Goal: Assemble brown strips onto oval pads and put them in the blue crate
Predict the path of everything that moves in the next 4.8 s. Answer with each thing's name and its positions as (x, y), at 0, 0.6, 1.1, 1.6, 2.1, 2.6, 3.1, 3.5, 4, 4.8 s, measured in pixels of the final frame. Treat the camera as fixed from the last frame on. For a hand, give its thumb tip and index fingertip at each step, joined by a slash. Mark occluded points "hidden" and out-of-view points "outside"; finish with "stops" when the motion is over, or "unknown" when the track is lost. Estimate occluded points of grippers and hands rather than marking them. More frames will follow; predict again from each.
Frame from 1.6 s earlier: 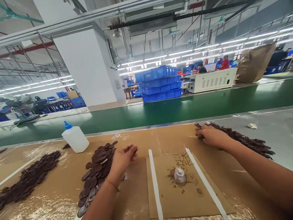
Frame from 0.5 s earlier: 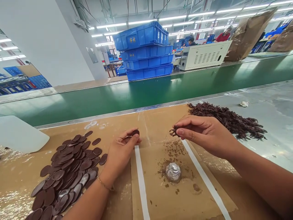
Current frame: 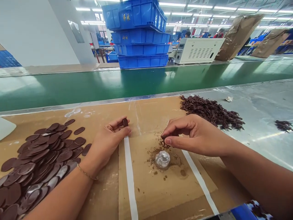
brown oval pad: (125, 123) (128, 123) (129, 124) (129, 124) (129, 123) (130, 123) (129, 123) (146, 133) (152, 142) (152, 142)
small brown strip piece: (164, 142) (165, 151) (165, 152) (165, 152) (165, 154) (168, 154) (168, 155) (173, 130) (160, 138) (157, 141)
left hand: (133, 126)/(128, 117) (137, 128)/(130, 119) (138, 128)/(130, 118) (138, 128)/(130, 118) (137, 128)/(130, 118) (138, 128)/(131, 118) (138, 128)/(131, 118) (150, 140)/(147, 123) (156, 148)/(157, 131) (157, 146)/(159, 131)
right hand: (164, 141)/(163, 142) (166, 152)/(166, 153) (167, 155)/(165, 155) (167, 157)/(165, 157) (167, 158)/(164, 158) (171, 158)/(168, 160) (171, 159)/(169, 161) (171, 125)/(169, 126) (161, 140)/(159, 137) (159, 143)/(158, 142)

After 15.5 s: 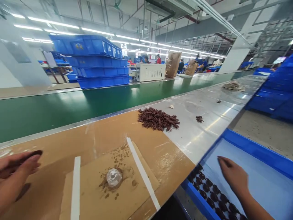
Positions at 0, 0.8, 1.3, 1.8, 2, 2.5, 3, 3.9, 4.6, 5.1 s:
brown oval pad: hidden (61, 156) (67, 157) (64, 155) (64, 155) (63, 154) (66, 153) (70, 152) (90, 169) (88, 170)
small brown strip piece: hidden hidden (123, 121) (108, 171) (108, 175) (108, 177) (110, 177) (111, 165) (90, 165) (91, 168)
right hand: (215, 154)/(214, 157) (155, 127)/(152, 124) (120, 123)/(121, 110) (107, 172)/(107, 171) (108, 178)/(108, 178) (108, 183)/(107, 183) (111, 179)/(110, 183) (110, 167)/(110, 168) (93, 167)/(91, 163) (93, 171)/(91, 167)

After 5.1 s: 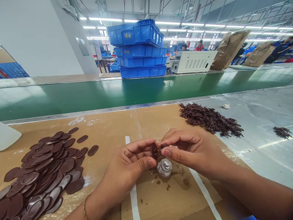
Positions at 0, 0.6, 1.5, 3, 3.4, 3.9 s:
left hand: (160, 159)/(157, 141) (162, 159)/(160, 142) (161, 159)/(160, 141) (161, 163)/(160, 147) stops
right hand: (162, 154)/(159, 150) (160, 154)/(159, 153) (158, 154)/(153, 144) (157, 157)/(155, 152) (158, 156)/(158, 156) (156, 158)/(158, 156)

